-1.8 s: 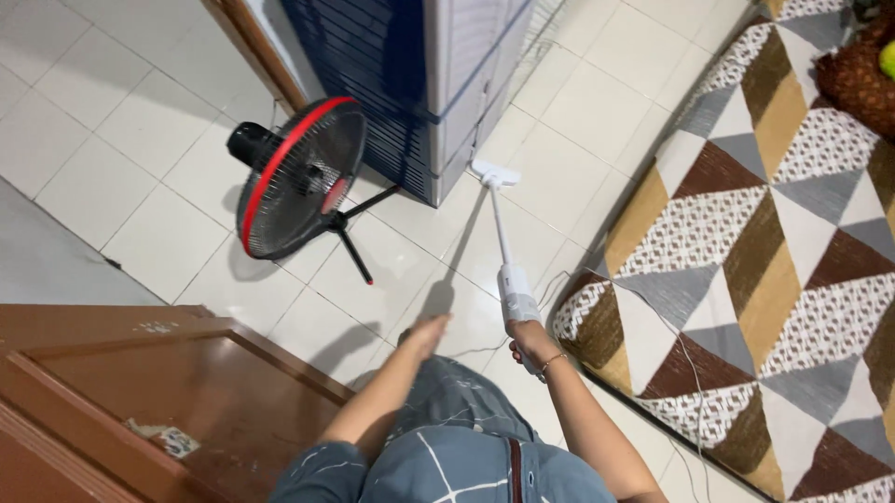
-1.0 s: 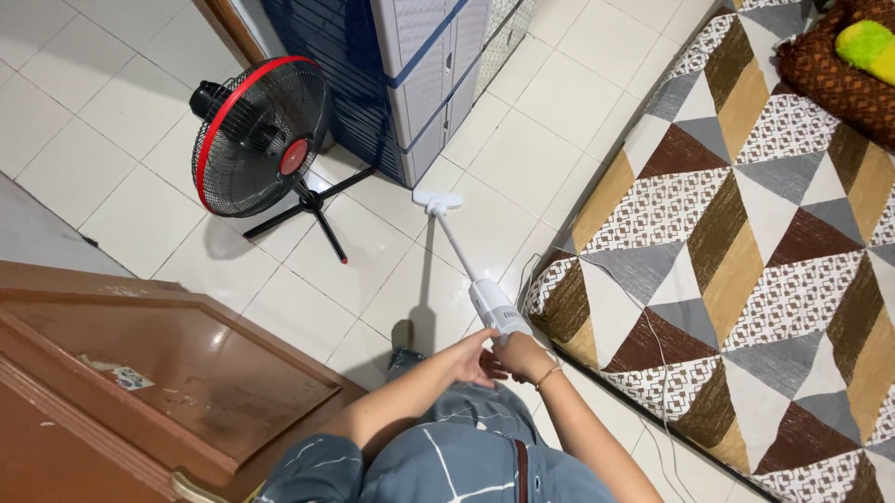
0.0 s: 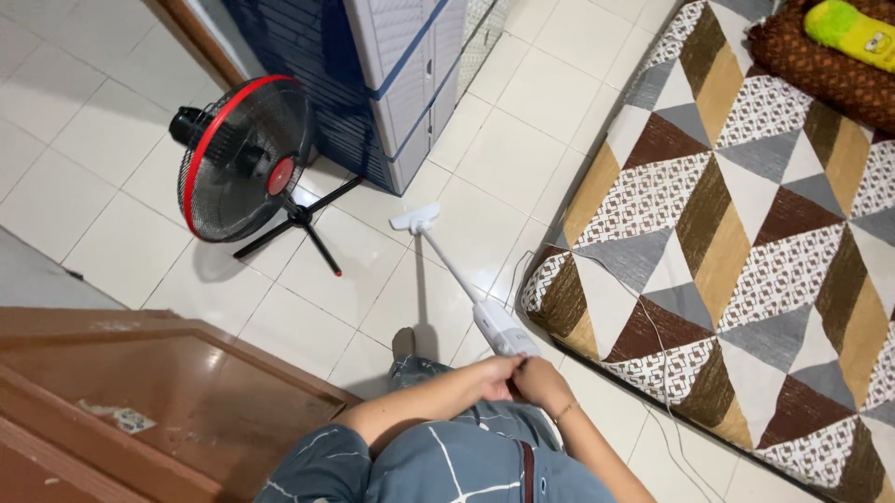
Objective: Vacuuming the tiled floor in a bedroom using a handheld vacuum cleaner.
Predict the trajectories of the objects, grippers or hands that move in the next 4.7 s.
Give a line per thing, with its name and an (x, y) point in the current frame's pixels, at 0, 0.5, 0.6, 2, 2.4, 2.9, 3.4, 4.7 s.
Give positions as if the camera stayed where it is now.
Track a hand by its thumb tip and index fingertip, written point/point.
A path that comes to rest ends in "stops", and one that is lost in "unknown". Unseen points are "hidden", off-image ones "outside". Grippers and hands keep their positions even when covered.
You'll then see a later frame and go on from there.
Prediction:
white corded stick vacuum cleaner: (487, 313) (508, 266) (510, 254) (511, 274) (528, 306) (527, 390) (527, 377) (505, 336)
left hand: (525, 350)/(538, 369) (523, 312)/(525, 328) (513, 290)/(515, 305) (505, 318)/(507, 331) (528, 358)/(527, 372) (550, 475)/(534, 495) (561, 456)/(549, 479) (535, 401)/(528, 420)
right hand: (514, 367)/(522, 375) (511, 315)/(503, 331) (507, 294)/(498, 307) (496, 314)/(511, 320) (519, 359)/(520, 362) (537, 467)/(541, 474) (551, 452)/(562, 451) (519, 402)/(535, 400)

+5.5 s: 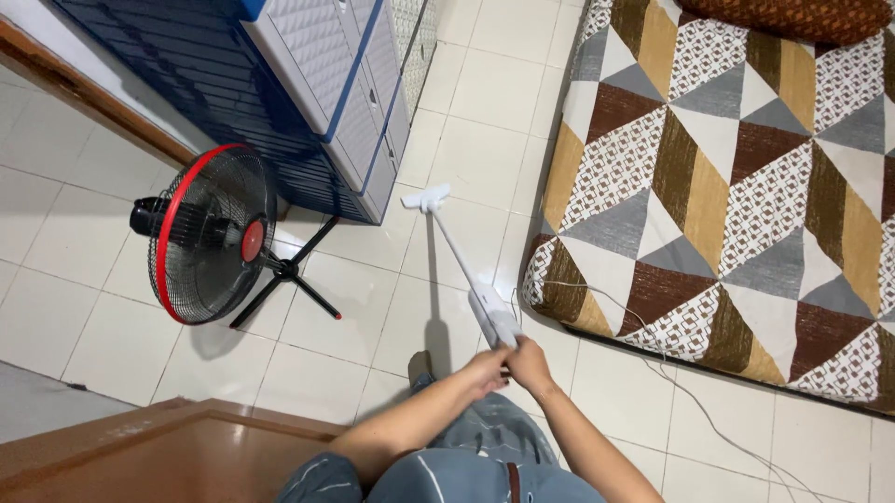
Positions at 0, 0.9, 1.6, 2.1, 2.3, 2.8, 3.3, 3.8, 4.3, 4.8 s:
white corded stick vacuum cleaner: (482, 296) (491, 282) (484, 356) (427, 347) (427, 350) (511, 354) (611, 429) outside outside outside
left hand: (514, 347)/(519, 357) (519, 326)/(520, 344) (527, 394)/(536, 412) (468, 368)/(484, 383) (473, 371)/(486, 383) (554, 389)/(561, 407) (650, 478)/outside outside outside outside
right hand: (503, 344)/(510, 341) (505, 330)/(510, 335) (517, 415)/(525, 409) (461, 395)/(466, 383) (466, 396)/(472, 386) (548, 410)/(553, 406) (654, 502)/(655, 501) outside outside outside

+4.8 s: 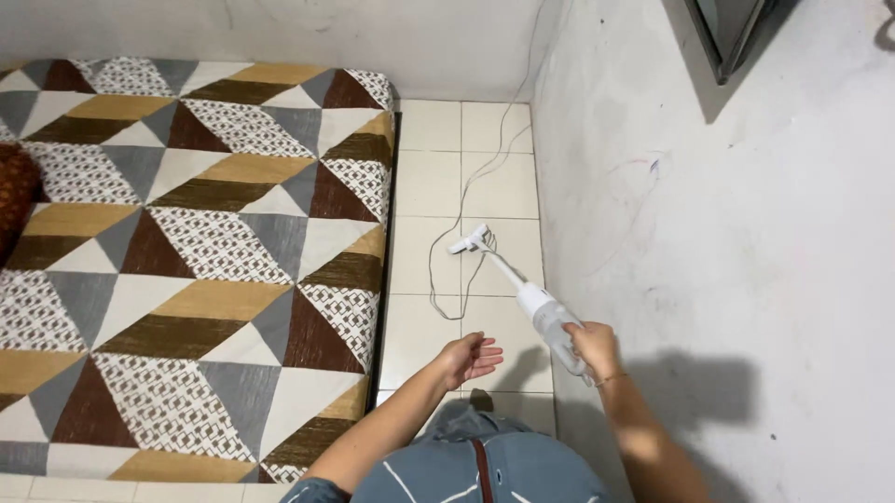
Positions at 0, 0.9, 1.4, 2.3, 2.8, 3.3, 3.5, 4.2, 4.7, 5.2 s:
white corded stick vacuum cleaner: (534, 299) (577, 353) (602, 383) (444, 210) (422, 189) (396, 144) (389, 126) (372, 71) (383, 78) (419, 108)
left hand: (482, 333)/(498, 342) (496, 334)/(506, 345) (484, 351)/(489, 358) (405, 267)/(416, 275) (397, 223)/(407, 232) (394, 160)/(401, 177) (382, 141)/(389, 157) (356, 87)/(372, 105) (369, 100)/(389, 115) (423, 130)/(441, 143)
right hand: (566, 326)/(568, 334) (588, 420)/(606, 415) (634, 452)/(654, 431) (456, 257)/(468, 251) (427, 213)/(439, 215) (395, 167)/(394, 179) (385, 153)/(384, 164) (361, 89)/(368, 101) (371, 99)/(378, 114) (419, 133)/(425, 142)

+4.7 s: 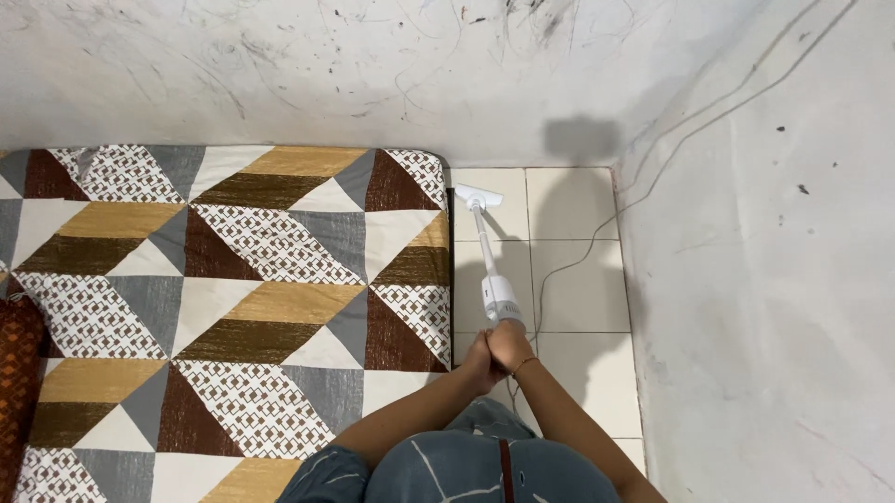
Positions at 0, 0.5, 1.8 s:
white corded stick vacuum cleaner: (496, 288) (554, 341) (553, 250)
left hand: (483, 326)/(507, 337) (568, 382)/(588, 391) (559, 282)/(575, 297)
right hand: (487, 327)/(494, 338) (564, 387)/(566, 390) (561, 285)/(563, 288)

